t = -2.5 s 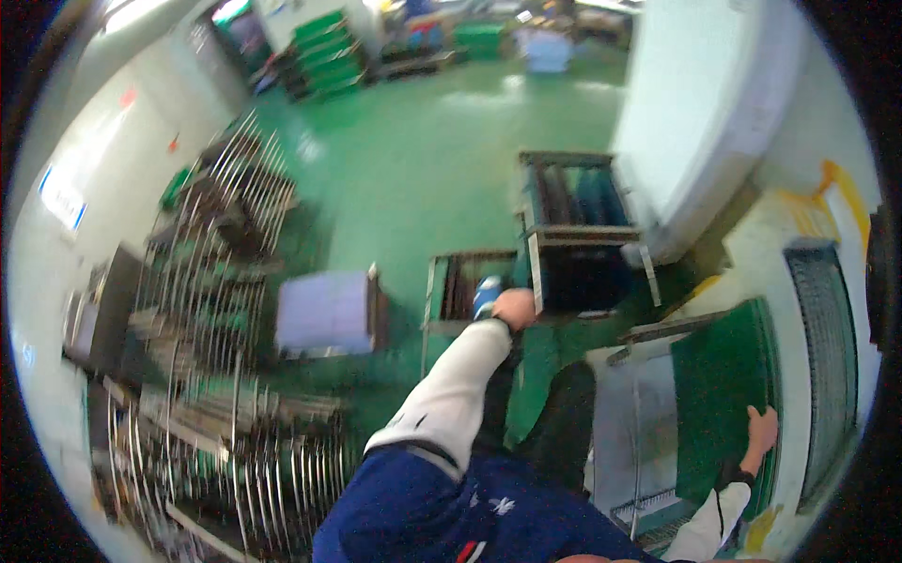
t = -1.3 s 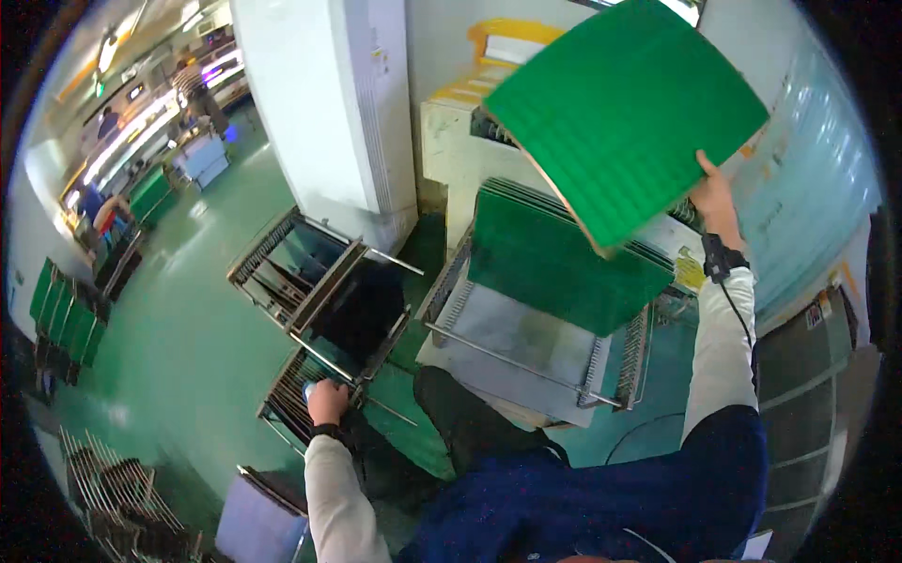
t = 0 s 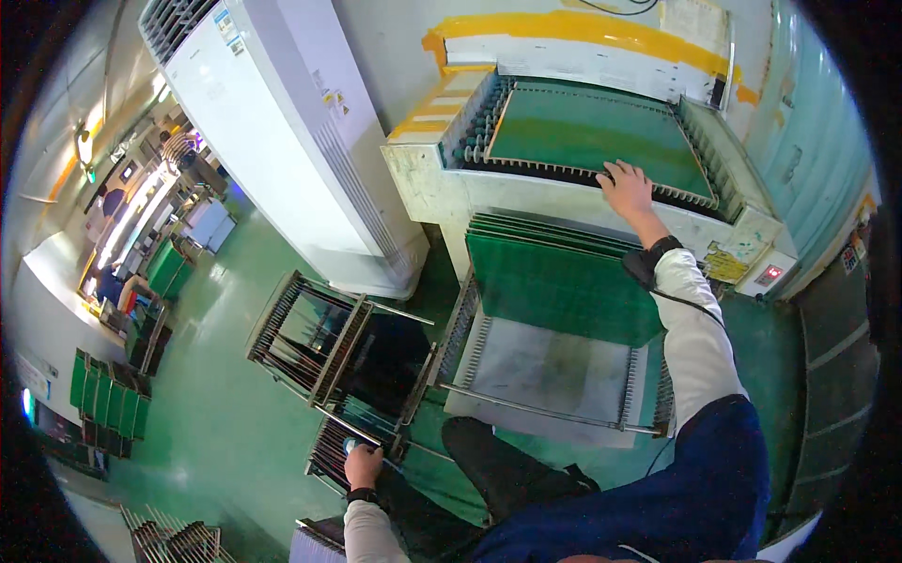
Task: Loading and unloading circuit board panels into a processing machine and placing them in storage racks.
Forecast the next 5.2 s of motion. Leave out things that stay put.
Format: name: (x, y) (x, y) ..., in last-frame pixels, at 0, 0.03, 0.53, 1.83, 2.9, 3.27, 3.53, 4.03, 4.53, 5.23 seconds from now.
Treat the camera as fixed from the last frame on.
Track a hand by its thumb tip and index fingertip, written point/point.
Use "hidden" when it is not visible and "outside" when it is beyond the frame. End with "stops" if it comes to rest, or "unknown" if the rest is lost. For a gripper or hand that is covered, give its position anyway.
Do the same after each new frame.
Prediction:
green circuit board panel: (595, 134) (596, 133) (602, 141) (533, 199) stops
right hand: (604, 177)/(612, 166) (603, 179)/(612, 166) (604, 178)/(616, 160) (585, 271)/(591, 257) (585, 265)/(592, 243) stops

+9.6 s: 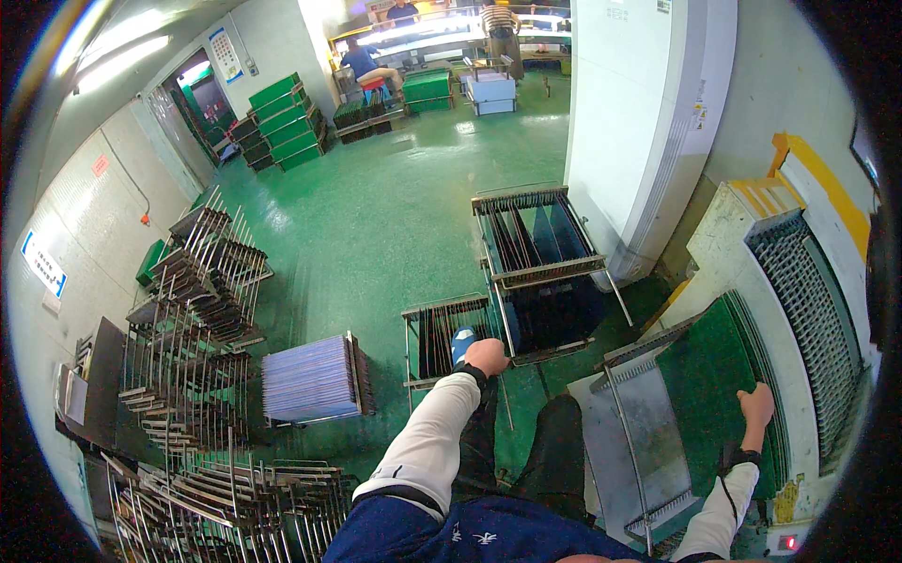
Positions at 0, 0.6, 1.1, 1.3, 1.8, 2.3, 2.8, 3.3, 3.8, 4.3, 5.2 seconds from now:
green circuit board panel: (712, 394) (712, 394) (712, 394) (716, 392) (777, 369) (835, 328) (821, 336) (826, 319) (832, 316) (832, 306) (832, 306)
right hand: (744, 395)/(758, 388) (745, 395)/(757, 390) (743, 397)/(755, 390) (748, 392)/(761, 383) (821, 381)/(832, 370) (845, 406)/(846, 397) (821, 382)/(816, 379) (792, 349)/(801, 344) (801, 340)/(812, 335) (783, 342)/(794, 331) (742, 394)/(752, 392)

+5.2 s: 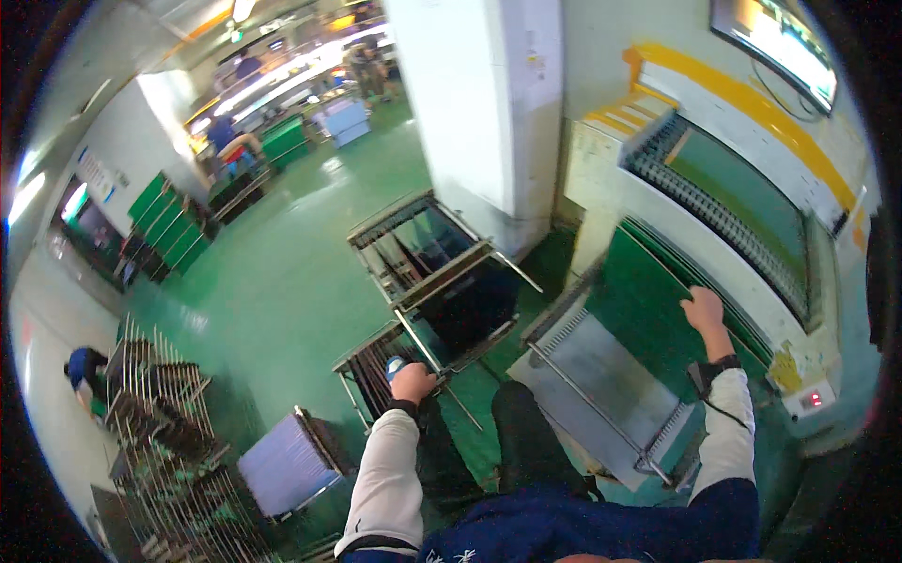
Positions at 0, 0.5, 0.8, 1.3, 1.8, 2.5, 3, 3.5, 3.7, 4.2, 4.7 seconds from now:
right hand: (683, 305)/(692, 298) (688, 301)/(699, 284) (685, 301)/(696, 284) (686, 301)/(697, 282) (689, 299)/(699, 285) (688, 300)/(699, 284) (689, 301)/(701, 284) (690, 296)/(700, 278) stops

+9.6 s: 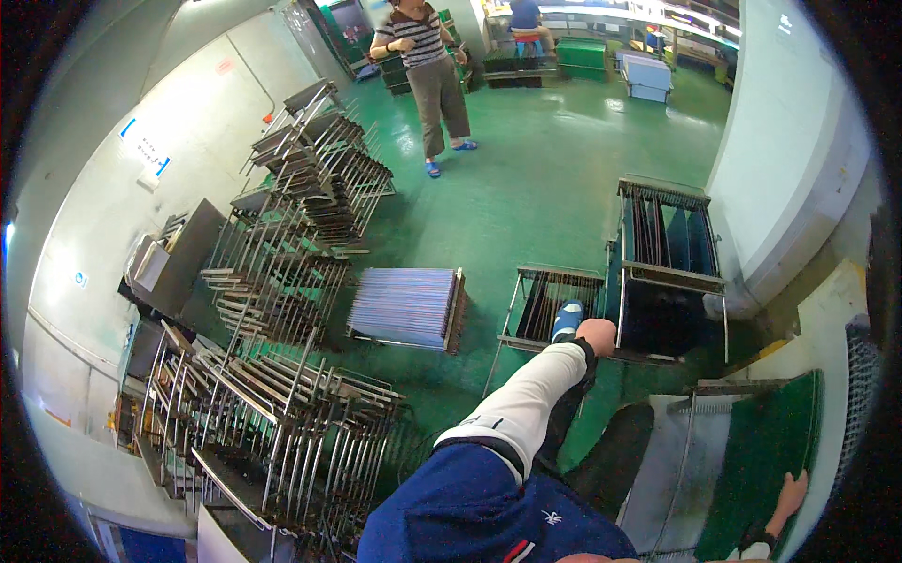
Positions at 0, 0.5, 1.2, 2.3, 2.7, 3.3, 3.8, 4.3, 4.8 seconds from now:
green circuit board panel: (765, 467) (810, 481) hidden hidden hidden hidden hidden hidden hidden

